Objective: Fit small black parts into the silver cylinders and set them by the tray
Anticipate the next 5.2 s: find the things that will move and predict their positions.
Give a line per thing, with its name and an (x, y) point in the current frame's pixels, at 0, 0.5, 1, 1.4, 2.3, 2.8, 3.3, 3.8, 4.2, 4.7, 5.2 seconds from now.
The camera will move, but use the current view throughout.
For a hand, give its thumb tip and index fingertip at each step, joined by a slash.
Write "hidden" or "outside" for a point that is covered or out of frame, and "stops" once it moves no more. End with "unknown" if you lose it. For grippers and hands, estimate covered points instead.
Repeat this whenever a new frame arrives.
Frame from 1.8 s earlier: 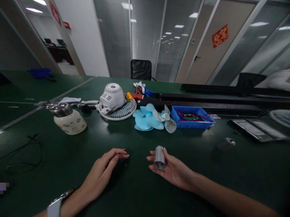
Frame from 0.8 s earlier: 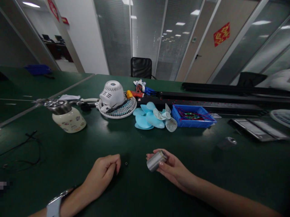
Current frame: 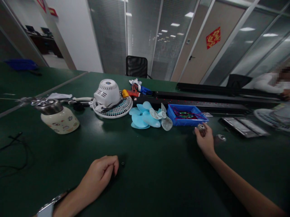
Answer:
silver cylinder with flat end: (219, 140) (219, 140) (219, 140) (218, 140) (218, 140) (165, 157) (133, 166) (153, 158) (161, 144) (165, 147) (158, 149)
small black ring: (123, 164) (123, 164) (150, 151) (201, 125) hidden hidden hidden hidden hidden hidden hidden
small black ring: hidden hidden hidden hidden hidden (168, 153) (153, 156) (138, 159) (125, 161) stops
left hand: (113, 163)/(115, 176) (110, 160)/(112, 169) (111, 160)/(113, 168) (112, 161)/(114, 170) (113, 159)/(117, 165) (113, 161)/(119, 164) (131, 165)/(131, 153) (125, 162)/(128, 149) (116, 152)/(123, 154) (116, 157)/(114, 171) (117, 159)/(115, 172)
right hand: (194, 127)/(202, 122) (129, 172)/(124, 160) (156, 149)/(152, 147) (205, 125)/(204, 124) (217, 143)/(220, 134) (166, 165)/(163, 149) (129, 182)/(130, 163) (151, 165)/(147, 150) (163, 137)/(152, 138) (165, 141)/(158, 143) (161, 150)/(154, 140)

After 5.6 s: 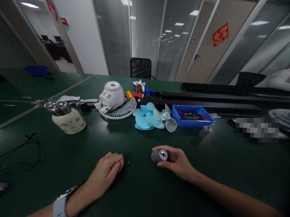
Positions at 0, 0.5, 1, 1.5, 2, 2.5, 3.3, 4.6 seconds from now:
silver cylinder with flat end: (159, 156) (224, 140) (223, 135) stops
small black ring: (129, 162) (129, 162) (129, 162) (127, 159) (119, 158) (180, 139) (226, 130) (224, 130)
left hand: (120, 161)/(118, 174) (120, 161)/(119, 173) (121, 160)/(121, 173) (120, 161)/(120, 174) (113, 156)/(112, 165) (115, 156)/(112, 166) stops
right hand: (160, 165)/(156, 148) (218, 139)/(221, 134) (195, 150)/(195, 141) (129, 162)/(126, 154) (118, 165)/(118, 150) (184, 141)/(181, 138) (228, 131)/(227, 130) (227, 132)/(226, 131)

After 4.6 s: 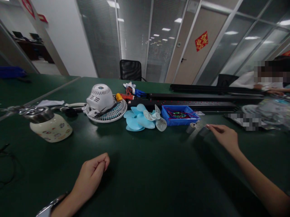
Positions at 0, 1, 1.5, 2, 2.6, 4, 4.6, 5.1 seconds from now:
silver cylinder with ridged end: (191, 128) (141, 169) (136, 171) (150, 148) (156, 148) (167, 140) (191, 127) (191, 127)
small black ring: hidden (140, 169) hidden hidden (123, 167) (123, 167) (123, 167) (120, 167)
left hand: (106, 161)/(104, 172) (123, 171)/(130, 161) (126, 168)/(129, 165) (120, 166)/(122, 146) (110, 156)/(115, 158) (109, 162)/(109, 179) (111, 162)/(105, 179) (108, 162)/(101, 177)
right hand: (209, 127)/(209, 127) (137, 185)/(138, 166) (131, 188)/(133, 169) (152, 143)/(142, 146) (154, 138)/(148, 148) (167, 142)/(165, 135) (182, 134)/(190, 122) (121, 172)/(120, 164)

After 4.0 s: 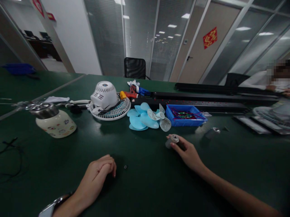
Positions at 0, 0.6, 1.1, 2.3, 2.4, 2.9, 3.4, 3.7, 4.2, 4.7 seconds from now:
silver cylinder with ridged end: (172, 141) (198, 129) stops
silver cylinder with flat end: (213, 133) (213, 133) (213, 133) (213, 133) (213, 133) (214, 134) (160, 163) (130, 173) (150, 166) (153, 155)
small black ring: (125, 167) (125, 167) (123, 167) (199, 123) (198, 124) hidden hidden hidden hidden hidden
small black ring: hidden hidden hidden hidden hidden hidden (161, 159) (153, 161) (139, 165) (124, 169)
left hand: (112, 161)/(111, 178) (113, 161)/(107, 178) (111, 160)/(103, 176) (112, 161)/(104, 176) (112, 161)/(104, 176) (111, 161)/(104, 176) (122, 169)/(129, 164) (131, 172)/(136, 159) (126, 169)/(131, 151) (117, 156)/(124, 151)
right hand: (172, 144)/(170, 136) (188, 136)/(197, 123) (123, 172)/(122, 163) (202, 123)/(201, 124) (201, 124)/(201, 125) (209, 135)/(212, 130) (157, 170)/(155, 153) (125, 190)/(126, 172) (145, 178)/(140, 163) (153, 144)/(142, 147)

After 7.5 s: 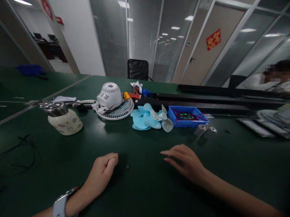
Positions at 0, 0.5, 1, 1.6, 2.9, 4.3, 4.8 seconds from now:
silver cylinder with ridged end: (200, 130) (200, 130) (200, 130) (200, 130) hidden (152, 160) (160, 146)
small black ring: (128, 167) (136, 157) (212, 128) (213, 128) hidden hidden hidden
left hand: (117, 156)/(112, 170) (118, 157)/(112, 171) (118, 158)/(112, 172) (118, 158)/(112, 172) (119, 158)/(112, 172) (128, 162)/(129, 149) (118, 152)/(123, 154)
right hand: (169, 160)/(164, 151) (139, 158)/(137, 155) (214, 128)/(214, 128) (215, 128)/(215, 128) unknown

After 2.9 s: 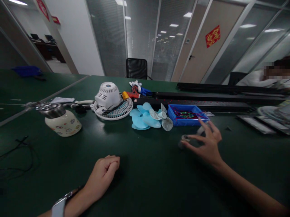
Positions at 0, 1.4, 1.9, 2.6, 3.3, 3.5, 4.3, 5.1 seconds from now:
silver cylinder with ridged end: hidden (150, 160) (159, 147) (156, 149) (158, 147) (159, 146) (156, 150) (191, 127)
left hand: (118, 158)/(111, 173) (127, 162)/(128, 149) (117, 152)/(122, 155) (116, 157)/(117, 168) stops

